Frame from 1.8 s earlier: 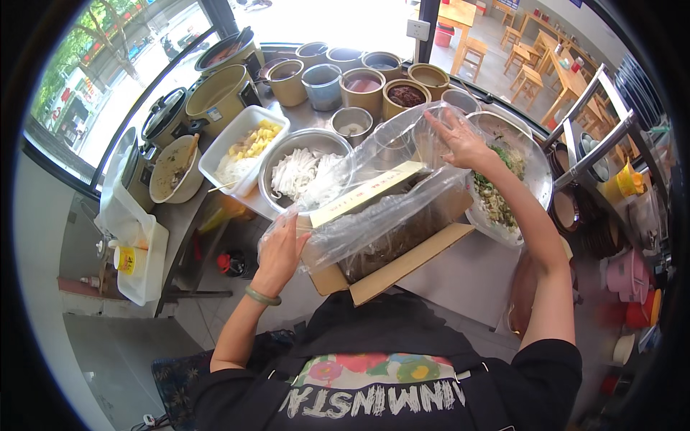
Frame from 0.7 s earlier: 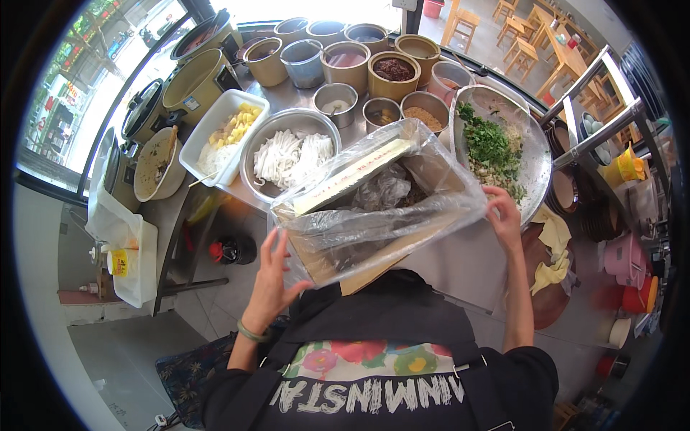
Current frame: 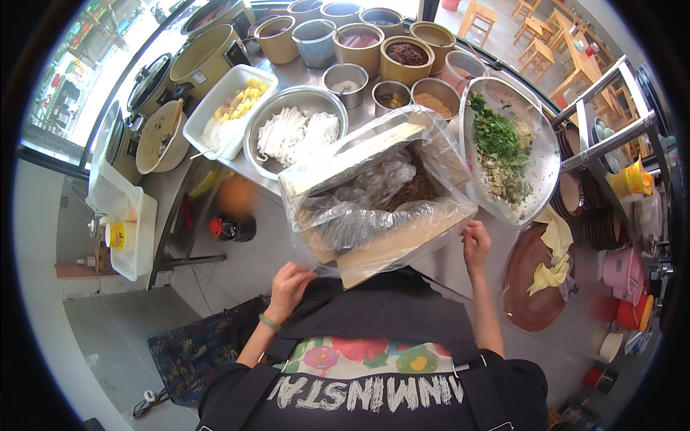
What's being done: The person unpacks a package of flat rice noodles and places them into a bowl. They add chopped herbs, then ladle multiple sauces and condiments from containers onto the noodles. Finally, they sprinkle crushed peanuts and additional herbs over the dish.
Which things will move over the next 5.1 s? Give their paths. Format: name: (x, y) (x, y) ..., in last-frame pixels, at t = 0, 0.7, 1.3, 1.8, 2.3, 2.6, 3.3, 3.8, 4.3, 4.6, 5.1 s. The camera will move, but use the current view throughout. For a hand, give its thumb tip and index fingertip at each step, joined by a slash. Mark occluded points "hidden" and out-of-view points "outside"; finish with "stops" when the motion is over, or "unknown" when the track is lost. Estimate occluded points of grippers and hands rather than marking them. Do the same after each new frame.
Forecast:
large clear plastic liner bag: (377, 196) (380, 194) (381, 192) (367, 198) (367, 186) stops
small clear plastic bag: (386, 179) (386, 179) (387, 171) (402, 168) (410, 197) (398, 170) (412, 184) (413, 174) (405, 207) (421, 203) (401, 215)
left hand: (310, 278)/(313, 276) (345, 195)/(343, 182) (325, 162)/(344, 144) (373, 144)/(384, 129) (404, 175)/(410, 171) (409, 223)/(420, 222) (376, 239)/(394, 229) (303, 190)/(288, 167) (322, 210)/(314, 181) (311, 206)/(323, 197) (304, 201)/(316, 191)
right hand: (464, 227)/(464, 231) (457, 243)/(472, 229) (369, 196)/(382, 192) (444, 149)/(433, 152) (397, 198)/(395, 189) (407, 174)/(396, 177) (404, 155)/(414, 152) (386, 170)/(395, 145) (366, 209)/(369, 192) (390, 201)/(420, 185) (365, 212)/(383, 194)

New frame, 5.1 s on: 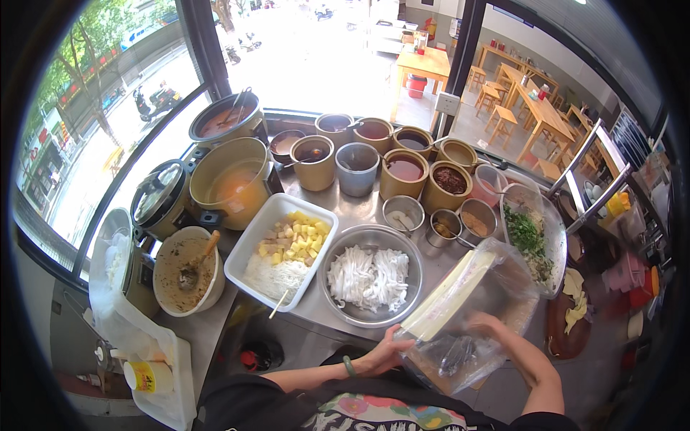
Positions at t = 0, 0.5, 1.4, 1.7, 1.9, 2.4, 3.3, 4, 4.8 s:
small clear plastic bag: (474, 323) (464, 315) hidden hidden hidden hidden (486, 347) (492, 330) (558, 318)
round plastic tub of pickled greens with spoon: (357, 168) (357, 168) (357, 168) (357, 168) (357, 168) (357, 168) (357, 168) (362, 186) (464, 277)
left hand: (413, 341)/(402, 326) (402, 333)/(397, 313) (303, 370)/(307, 386) (317, 300)/(335, 318) (321, 311)/(312, 331) (128, 285)/(113, 305) (359, 174)/(358, 178) (339, 202)/(350, 198) (432, 277)/(432, 282)
right hand: (449, 331)/(448, 310) (441, 320)/(447, 304) (445, 321)/(448, 309) (450, 329)/(454, 317) (452, 327)/(454, 317) (449, 321)/(452, 309) (462, 319)/(465, 313) (484, 320)/(481, 303) (562, 275)/(553, 258)

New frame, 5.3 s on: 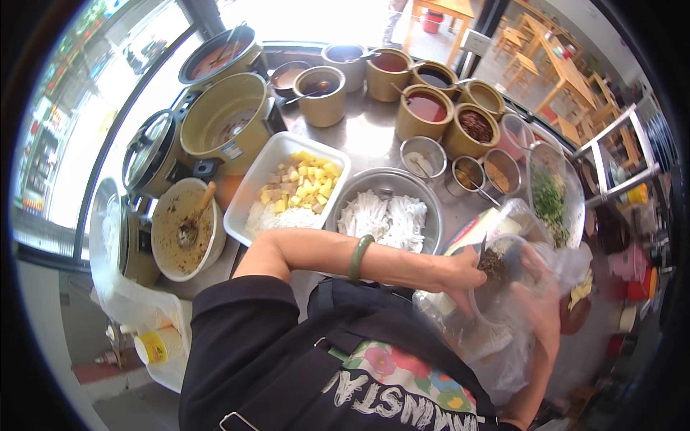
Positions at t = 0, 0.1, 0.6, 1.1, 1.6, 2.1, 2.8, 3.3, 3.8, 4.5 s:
small clear plastic bag: (539, 296) (560, 301) hidden hidden hidden (525, 304) (540, 287) (522, 282) (483, 297) (485, 305)
round plastic tub of pickled greens with spoon: (502, 280) (498, 280) (478, 285) (474, 280) (467, 276) (468, 264) (511, 276) (472, 258) (447, 251) (468, 254)
left hand: (484, 283)/(501, 272) (472, 282)/(482, 268) (443, 292)/(440, 248) (434, 292)/(428, 253) (432, 281)/(440, 255) (440, 261)/(445, 261) (499, 280)/(494, 279) (445, 255)/(448, 252) (414, 251)/(426, 236) (436, 253)/(447, 231)
right hand: (513, 290)/(530, 247) (553, 287)/(562, 250) (505, 271)/(506, 255) (462, 302)/(463, 284) (458, 300)/(458, 276) (509, 284)/(526, 259) (500, 293)/(525, 242) (507, 266)/(508, 261) (458, 304)/(470, 303) (469, 286)/(474, 273)

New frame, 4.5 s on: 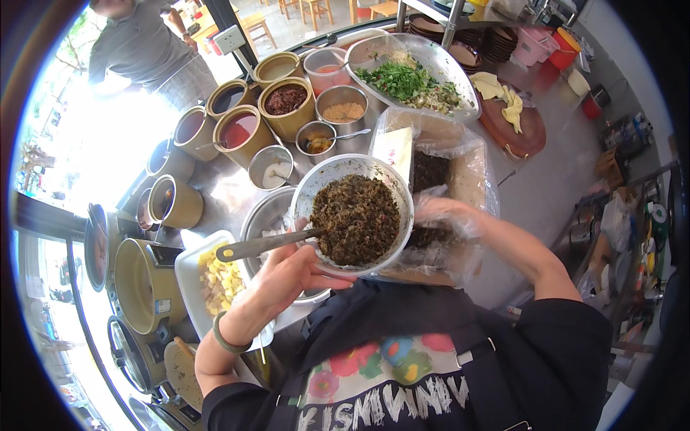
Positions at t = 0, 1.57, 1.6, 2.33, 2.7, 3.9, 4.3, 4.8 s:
small clear plastic bag: (437, 213) (461, 178) (455, 179) (455, 189) (456, 194) (520, 141) (439, 173) (438, 178)
round plastic tub of pickled greens with spoon: (351, 215) (391, 204) (387, 205) (367, 200) (372, 199) (421, 180) (358, 190) (212, 194)
left hand: (315, 251)/(316, 217) (355, 223)/(366, 218) (349, 225)/(359, 219) (327, 226)/(336, 201) (337, 223)/(350, 211) (387, 201)/(397, 193) (318, 222)/(331, 199) (199, 222)/(205, 215)
right hand: (405, 217)/(403, 199) (438, 169)/(433, 162) (430, 179)/(427, 172) (389, 241)/(386, 227) (424, 190)/(432, 170) (490, 106)/(470, 89) (420, 197)/(428, 184) (418, 199)/(420, 182)

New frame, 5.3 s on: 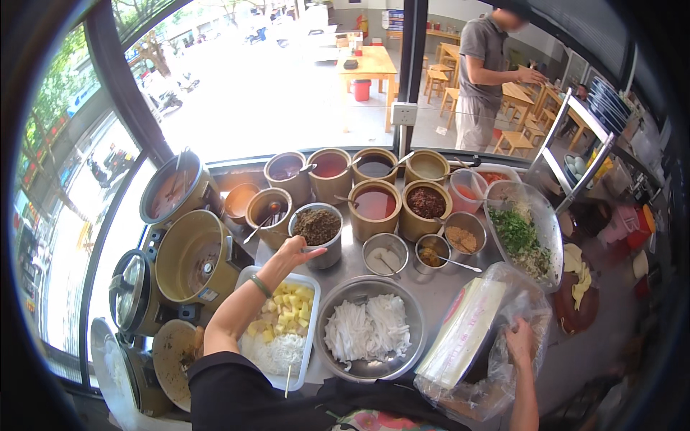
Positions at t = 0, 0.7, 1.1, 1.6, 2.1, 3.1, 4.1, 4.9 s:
large clear plastic liner bag: (484, 343) (484, 343) (481, 349) (485, 343) (479, 328) (485, 343) (504, 346) (503, 344)
small clear plastic bag: (517, 329) (500, 332) (494, 334) (507, 340) (509, 340) hidden hidden hidden
left hand: (306, 242)/(309, 234) (334, 251)/(344, 254) (437, 371)/(439, 363) (416, 345)/(426, 335) (472, 361)/(477, 314) (497, 354)/(512, 324) (529, 362)/(540, 339) (498, 348)/(502, 342)
right hand: (505, 330)/(513, 317) (474, 335)/(496, 318) (484, 346)/(485, 345) (480, 342)/(473, 342) (547, 295)/(544, 299) (503, 356)/(510, 320) (508, 358)/(504, 350) (510, 399)/(516, 382)

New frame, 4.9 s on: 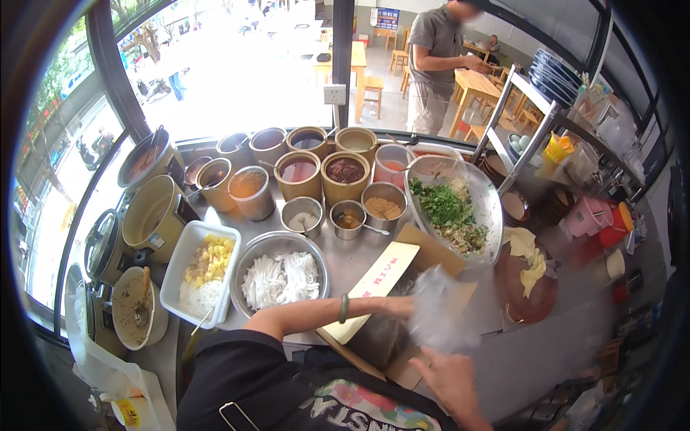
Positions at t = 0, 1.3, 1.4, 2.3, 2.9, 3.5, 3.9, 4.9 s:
cardboard box: (399, 307) (403, 306) (404, 308) (390, 301) (489, 363) (540, 395) (517, 409) hidden
large clear plastic liner bag: (423, 318) (402, 309) (402, 309) (390, 307) (495, 372) (535, 393) (515, 404) hidden
left hand: (417, 322)/(425, 318) (391, 364)/(398, 356) (393, 361)/(404, 356) (351, 285)/(365, 265) (449, 348)/(455, 328) (551, 375)/(554, 375) (531, 395)/(532, 397) (521, 371)/(513, 374)
right hand: (411, 375)/(424, 358) (431, 341)/(448, 329) (428, 342)/(438, 334) (402, 340)/(429, 318) (494, 416)/(514, 392) (517, 412)/(522, 413) (501, 418)/(501, 421) (500, 411)/(498, 408)

